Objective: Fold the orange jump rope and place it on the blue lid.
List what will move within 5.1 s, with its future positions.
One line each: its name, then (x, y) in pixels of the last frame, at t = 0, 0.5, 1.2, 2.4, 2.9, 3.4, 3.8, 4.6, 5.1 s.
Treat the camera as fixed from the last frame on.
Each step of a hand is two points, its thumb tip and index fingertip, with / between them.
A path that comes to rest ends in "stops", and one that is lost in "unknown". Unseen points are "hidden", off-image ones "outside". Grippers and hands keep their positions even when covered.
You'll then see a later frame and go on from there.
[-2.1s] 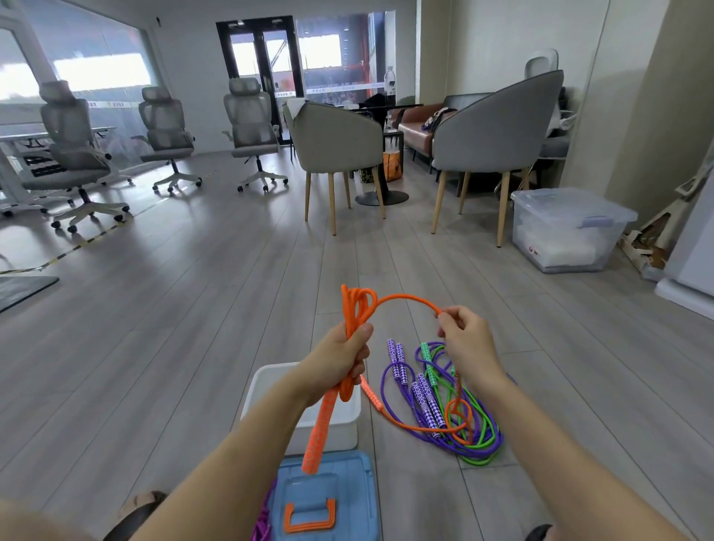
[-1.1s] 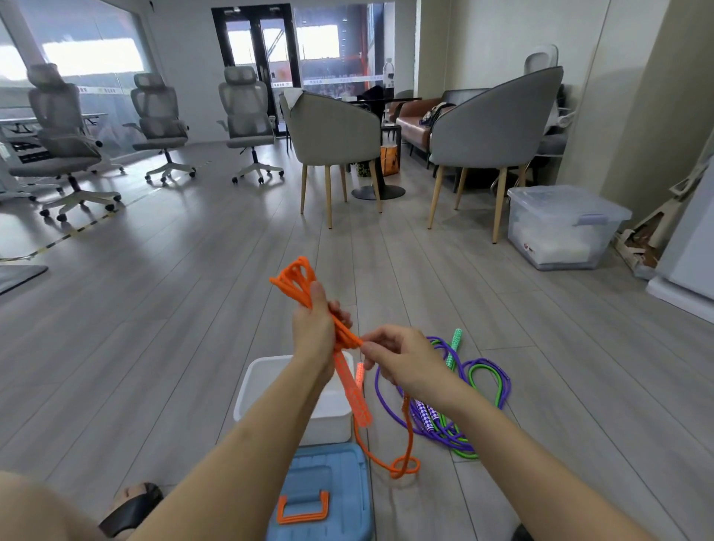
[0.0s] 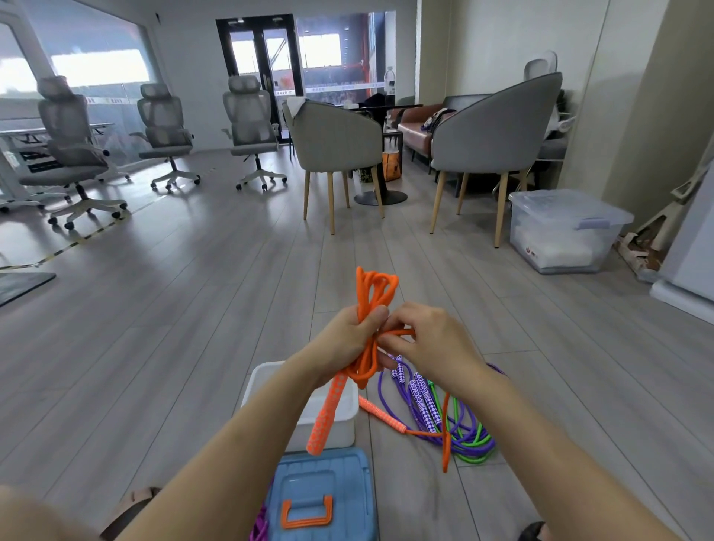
orange jump rope: (367, 316) (350, 300) (326, 272) (377, 319) (395, 311) (397, 308) (398, 309) (402, 306) (404, 297)
left hand: (386, 307)/(391, 327) (377, 312)/(367, 318) (355, 269)/(342, 286) (382, 334)/(370, 313) (400, 327)/(392, 307) (406, 327)/(398, 292) (402, 331)/(397, 289) (408, 329)/(402, 309) (395, 296)/(397, 301)
right hand: (379, 332)/(384, 332) (407, 333)/(412, 343) (420, 315)/(414, 315) (388, 328)/(398, 343) (401, 320)/(400, 302) (400, 315)/(393, 309) (396, 318)/(396, 309) (416, 300)/(413, 297) (414, 299)/(410, 297)

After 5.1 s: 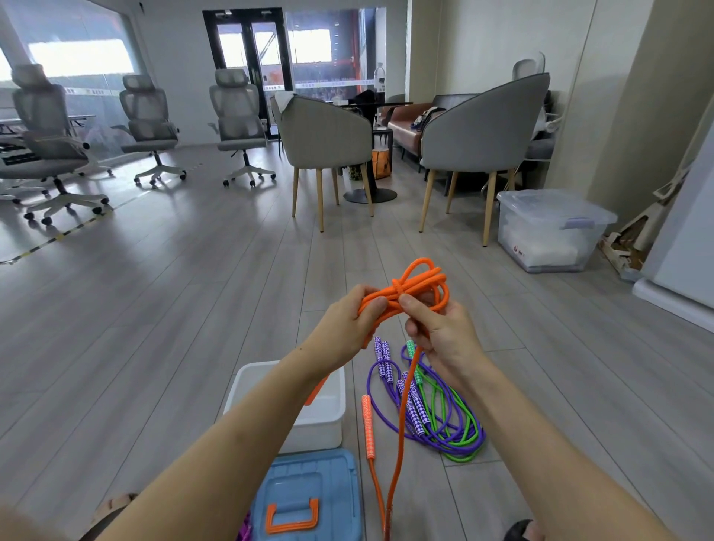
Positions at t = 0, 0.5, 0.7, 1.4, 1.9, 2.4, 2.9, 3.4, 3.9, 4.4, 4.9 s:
orange jump rope: (392, 297) (390, 314) (385, 321) (383, 293) (359, 277) (399, 310) (419, 403) (383, 337) (388, 294) (410, 394) (378, 286)
left hand: (382, 296)/(384, 301) (390, 326)/(374, 342) (392, 352)/(375, 350) (391, 305)/(385, 324) (366, 283)/(369, 308) (391, 294)/(394, 336) (415, 403)/(390, 424) (382, 345)/(362, 363) (378, 299)/(387, 320) (395, 396)/(377, 400) (371, 289)/(381, 311)
right hand: (401, 300)/(397, 297) (397, 309)/(390, 307) (396, 312)/(391, 311) (400, 297)/(396, 308) (385, 311)/(370, 317) (411, 324)/(419, 334) (418, 372)/(427, 380) (389, 334)/(384, 341) (404, 310)/(398, 318) (401, 363)/(414, 371) (398, 319)/(392, 335)

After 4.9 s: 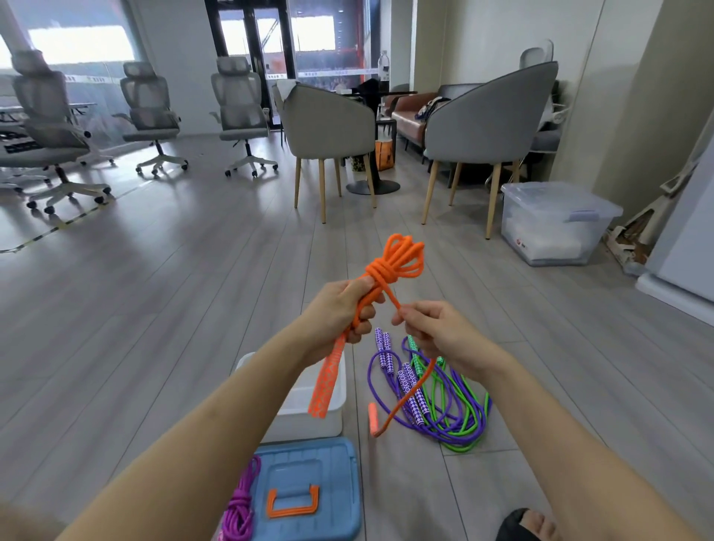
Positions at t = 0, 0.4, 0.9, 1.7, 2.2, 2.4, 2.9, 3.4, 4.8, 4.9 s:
orange jump rope: (379, 276) (408, 383) (375, 290) (380, 335) (390, 290) (396, 282) (402, 285) (394, 289) stops
left hand: (372, 279)/(382, 300) (398, 382)/(382, 398) (368, 294)/(376, 313) (372, 342)/(367, 361) (382, 296)/(400, 318) (384, 288)/(408, 309) (395, 301)/(399, 302) (398, 314)/(405, 312) (405, 325)/(407, 304) (405, 328)/(408, 305)
right hand: (399, 309)/(393, 324) (402, 343)/(413, 352) (396, 322)/(387, 334) (390, 324)/(396, 338) (401, 297)/(396, 310) (409, 286)/(397, 293) (417, 288)/(405, 290) (399, 294)/(402, 300) (400, 316)/(405, 298) (401, 317)/(405, 298)

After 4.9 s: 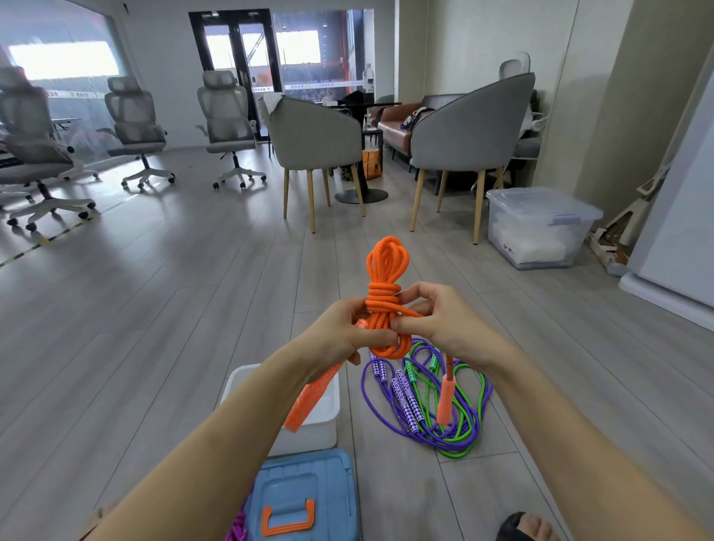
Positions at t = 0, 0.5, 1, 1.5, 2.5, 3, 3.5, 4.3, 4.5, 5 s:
orange jump rope: (383, 299) (386, 302) (387, 319) (381, 317) (382, 325) (377, 317) (352, 293) (354, 298) (356, 298) (353, 308)
left hand: (395, 336)/(397, 313) (390, 333)/(399, 312) (385, 350)/(390, 351) (391, 356)/(395, 342) (400, 370)/(406, 344) (381, 308)/(391, 325) (357, 290)/(368, 309) (360, 299)/(376, 315) (361, 297)/(376, 321) (357, 300)/(373, 323)
right hand: (391, 325)/(395, 306) (385, 330)/(394, 306) (395, 348)/(390, 310) (402, 337)/(397, 313) (399, 316)/(399, 328) (393, 317)/(398, 325) (408, 366)/(411, 362) (439, 262)/(436, 259) (440, 257)/(439, 249) (399, 271)/(399, 244)

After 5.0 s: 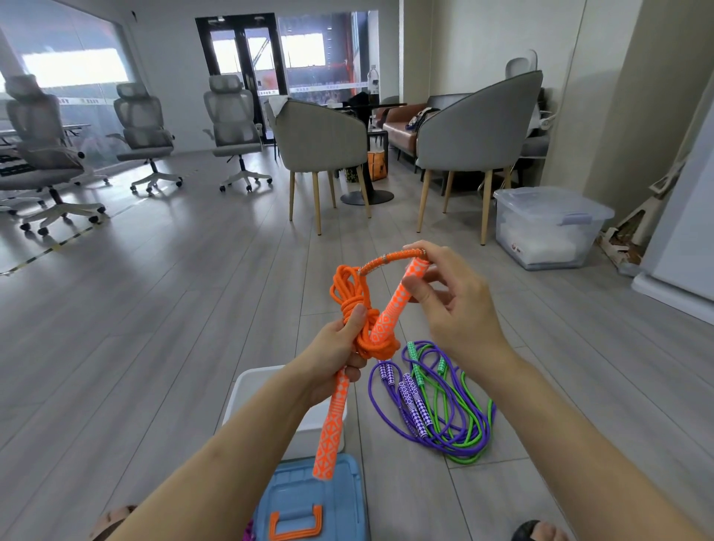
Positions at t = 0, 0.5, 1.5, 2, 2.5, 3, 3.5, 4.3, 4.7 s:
orange jump rope: (360, 312) (359, 312) (354, 307) (352, 309) (353, 302) (359, 301) (361, 296) (360, 295) (368, 300)
left hand: (364, 303)/(380, 327) (354, 298)/(374, 317) (350, 295)/(370, 314) (348, 296)/(365, 317) (349, 293)/(370, 312) (362, 299)/(376, 311) (358, 290)/(375, 305) (354, 291)/(374, 305) (362, 295)/(381, 307)
right hand: (407, 274)/(407, 246) (426, 268)/(428, 253) (437, 276)/(439, 264) (428, 280)/(428, 267) (442, 274)/(444, 264) (452, 275)/(453, 265) (453, 271)/(453, 261) (451, 288)/(449, 286) (420, 292)/(417, 297)

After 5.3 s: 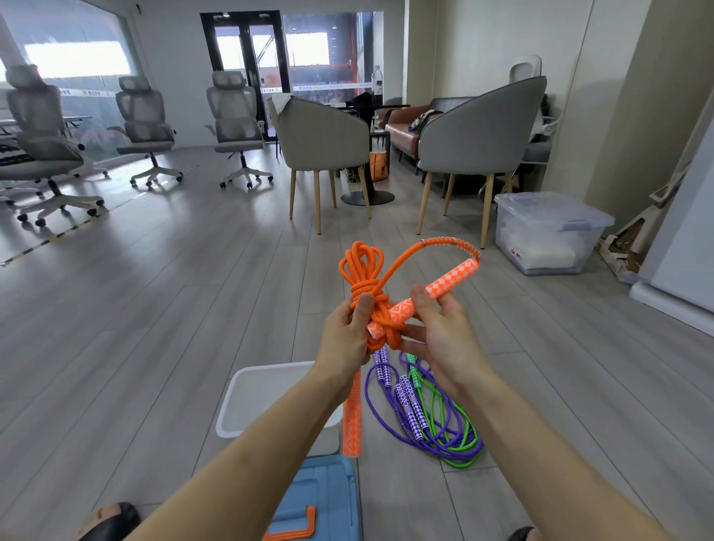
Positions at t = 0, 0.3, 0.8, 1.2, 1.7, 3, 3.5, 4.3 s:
orange jump rope: (371, 298) (364, 301) (367, 297) (369, 298) (366, 302) (379, 305) (369, 305) (378, 313)
left hand: (367, 292)/(386, 306) (358, 294)/(376, 313) (364, 291)/(379, 303) (364, 293)/(383, 310) (360, 296)/(380, 313) (386, 336)/(396, 326) (389, 311)/(394, 316) (394, 323)/(393, 330)
right hand: (414, 285)/(407, 289) (388, 305)/(391, 291) (419, 291)/(416, 282) (417, 294)/(411, 292) (412, 291)/(404, 290) (400, 300)/(403, 300) (384, 312)/(389, 307) (384, 353)/(403, 303)

